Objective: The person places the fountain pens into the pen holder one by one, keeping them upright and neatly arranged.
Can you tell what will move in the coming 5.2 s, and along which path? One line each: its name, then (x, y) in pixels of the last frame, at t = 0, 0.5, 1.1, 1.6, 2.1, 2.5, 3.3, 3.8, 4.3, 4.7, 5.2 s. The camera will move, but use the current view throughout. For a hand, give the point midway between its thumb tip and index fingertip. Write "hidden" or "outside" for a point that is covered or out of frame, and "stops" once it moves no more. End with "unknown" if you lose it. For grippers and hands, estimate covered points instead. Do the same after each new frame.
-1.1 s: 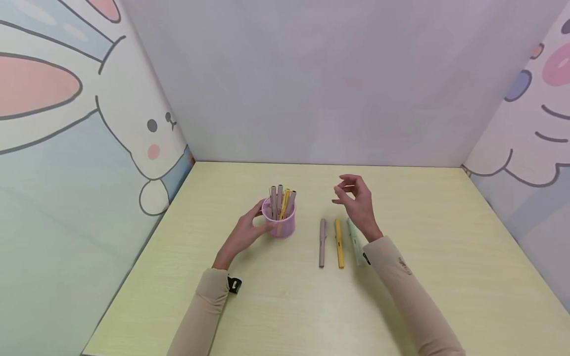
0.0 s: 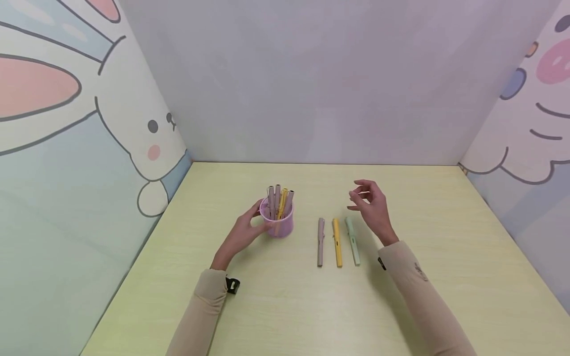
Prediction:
right hand: (355, 188) (360, 194) (362, 202) (360, 206) (359, 212) (357, 215) (352, 218) (350, 220) (349, 223) stops

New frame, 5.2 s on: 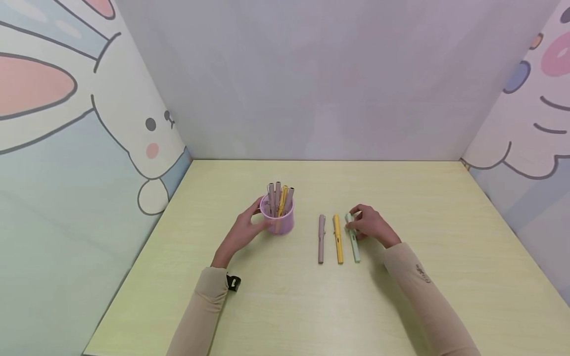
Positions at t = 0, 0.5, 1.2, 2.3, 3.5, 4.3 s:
mint green fountain pen: (354, 238) (354, 239) (354, 241) (353, 236) (348, 219) (339, 211)
right hand: (350, 223) (350, 224) (351, 225) (353, 217) (350, 199) (343, 193)

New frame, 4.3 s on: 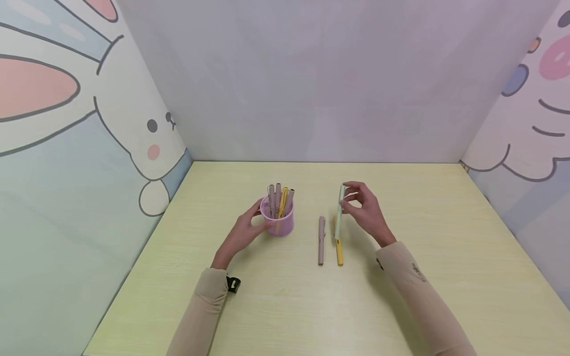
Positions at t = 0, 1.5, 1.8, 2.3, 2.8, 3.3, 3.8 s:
mint green fountain pen: (339, 213) (323, 203) (319, 202) (313, 197) (309, 194) (307, 188) (298, 192)
right hand: (344, 194) (329, 185) (326, 184) (321, 180) (317, 177) (316, 173) (308, 178)

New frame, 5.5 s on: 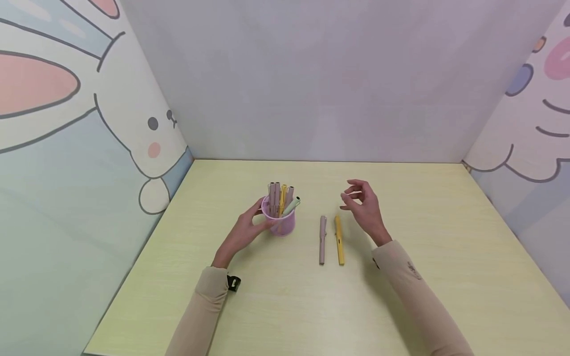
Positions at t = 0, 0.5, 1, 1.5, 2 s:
right hand: (347, 190) (350, 199) (351, 206) (348, 216) (344, 220)

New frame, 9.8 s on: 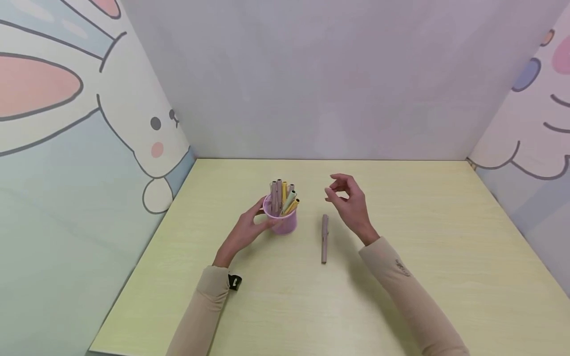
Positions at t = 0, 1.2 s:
right hand: (330, 184) (349, 196)

